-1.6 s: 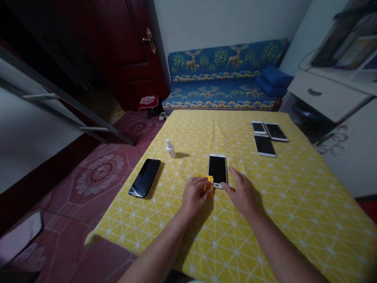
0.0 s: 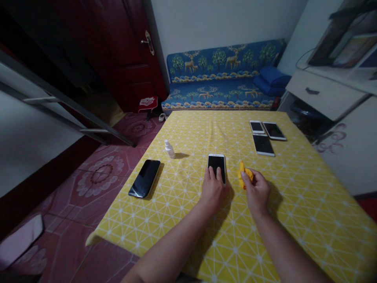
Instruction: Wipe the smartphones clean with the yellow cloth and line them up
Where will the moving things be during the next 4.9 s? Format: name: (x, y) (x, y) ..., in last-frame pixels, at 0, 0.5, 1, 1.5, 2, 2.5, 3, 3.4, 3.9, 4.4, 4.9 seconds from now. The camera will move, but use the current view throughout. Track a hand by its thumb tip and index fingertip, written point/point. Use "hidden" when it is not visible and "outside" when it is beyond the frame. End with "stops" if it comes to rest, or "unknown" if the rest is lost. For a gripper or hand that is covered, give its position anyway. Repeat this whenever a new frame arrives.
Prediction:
yellow cloth: (244, 175) (241, 175) (241, 175) (240, 176) (227, 177) (221, 186) (222, 170) (220, 161) (213, 159) (211, 165) (210, 171)
left hand: (227, 185)/(222, 168) (216, 178)/(218, 168) (206, 183)/(214, 178) (209, 182)/(209, 180) (212, 182)/(210, 171) (212, 182)/(210, 171) (213, 183)/(211, 171) (212, 182)/(211, 173) (212, 183)/(212, 173) (212, 182)/(208, 167) (211, 182)/(206, 165)
right hand: (242, 171)/(244, 171) (239, 172)/(241, 172) (240, 172)/(240, 171) (238, 172)/(238, 172) (229, 180)/(226, 173) (232, 193)/(219, 188) (232, 176)/(218, 171) (226, 164)/(215, 161) (218, 161)/(210, 161) (218, 168)/(206, 167) (210, 181)/(204, 176)

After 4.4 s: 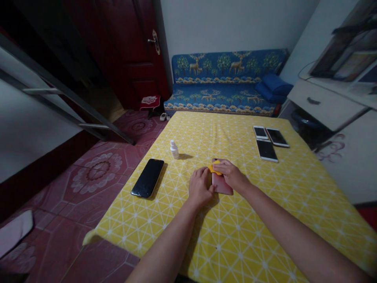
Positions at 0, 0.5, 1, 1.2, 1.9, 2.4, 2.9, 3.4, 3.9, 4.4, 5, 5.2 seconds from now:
yellow cloth: (215, 167) (215, 174) (217, 176) (217, 181) (215, 193) (219, 199) (235, 201) (235, 191) (230, 180) (225, 162) (224, 178) (225, 182)
left hand: (216, 185)/(212, 170) (215, 184)/(210, 167) (208, 180)/(213, 164) (209, 180)/(213, 164) (209, 180)/(215, 165) (217, 183)/(214, 166) stops
right hand: (221, 171)/(210, 169) (214, 183)/(208, 178) (215, 184)/(208, 183) (219, 185)/(207, 185) (222, 198)/(208, 199) (233, 207)/(213, 201) (249, 206)/(230, 200) (248, 196)/(233, 189) (243, 189)/(226, 180) (232, 165)/(221, 162) (233, 185)/(219, 181) (235, 192)/(220, 184)

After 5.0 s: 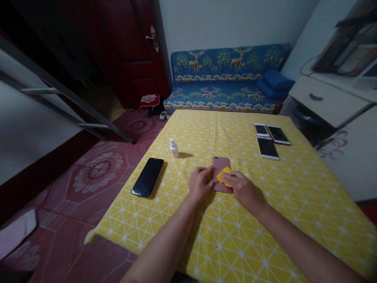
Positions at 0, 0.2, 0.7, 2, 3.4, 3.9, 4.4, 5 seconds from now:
yellow cloth: (224, 176) (225, 181) (226, 181) (229, 183) (227, 182) (226, 169) (222, 162) (219, 167)
right hand: (233, 183)/(219, 180) (235, 190)/(220, 182) (229, 174)/(232, 179) (243, 162)/(238, 156) (224, 177)/(230, 179) (223, 165)/(228, 167) (220, 157)/(224, 158) (216, 162)/(218, 162)

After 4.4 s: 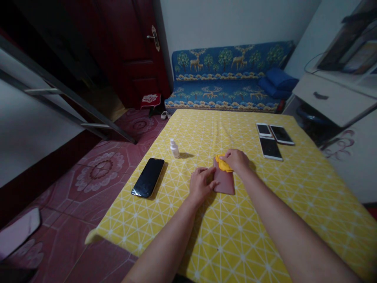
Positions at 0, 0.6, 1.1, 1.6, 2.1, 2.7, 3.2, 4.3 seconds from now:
yellow cloth: (223, 163) (220, 168) (220, 176) (218, 191) (230, 195) (231, 174) (227, 164) (219, 185)
left hand: (220, 182)/(215, 168) (220, 182)/(215, 167) (226, 202)/(216, 164) (224, 200)/(218, 167) (225, 199)/(218, 167) (225, 194)/(218, 168) stops
right hand: (221, 157)/(225, 159) (217, 162)/(220, 163) (219, 170)/(221, 171) (218, 184)/(220, 186) (228, 191)/(233, 195) (229, 167)/(233, 170) (224, 158)/(228, 159) (219, 181)/(221, 182)

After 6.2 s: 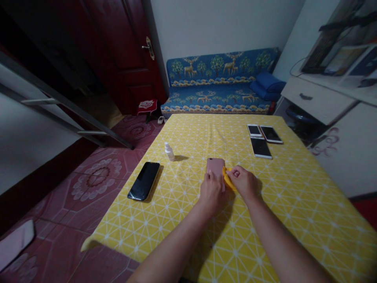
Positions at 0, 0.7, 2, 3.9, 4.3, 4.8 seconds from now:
yellow cloth: (228, 178) (228, 174) (218, 157) (227, 161) (228, 170) (206, 173)
white smartphone with pink back: (216, 171) (213, 166) (214, 169) (215, 173) (220, 181) (218, 182)
left hand: (225, 189)/(222, 180) (214, 180)/(213, 168) (216, 181)/(215, 170) (213, 179)/(214, 185) (212, 177)/(210, 181) (208, 174)/(202, 166)
right hand: (228, 171)/(232, 175) (228, 175)/(229, 175) (225, 161)/(213, 157) (229, 160)/(224, 157) (231, 168)/(228, 164) (227, 188)/(231, 188)

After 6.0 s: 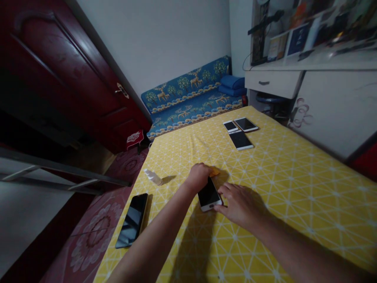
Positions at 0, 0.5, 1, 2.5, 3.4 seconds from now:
yellow cloth: (213, 171) (214, 182) (216, 196) (196, 182) (204, 206)
white smartphone with pink back: (208, 193) (206, 190) (202, 183) (207, 191) (205, 189)
left hand: (206, 175)/(213, 175) (214, 188)/(219, 189) (217, 205)/(227, 205) (201, 192)/(205, 186) (211, 219)/(217, 209)
right hand: (217, 204)/(219, 197) (218, 201)/(221, 197) (226, 184)/(220, 183) (203, 170)/(200, 164) (201, 171)/(200, 168)

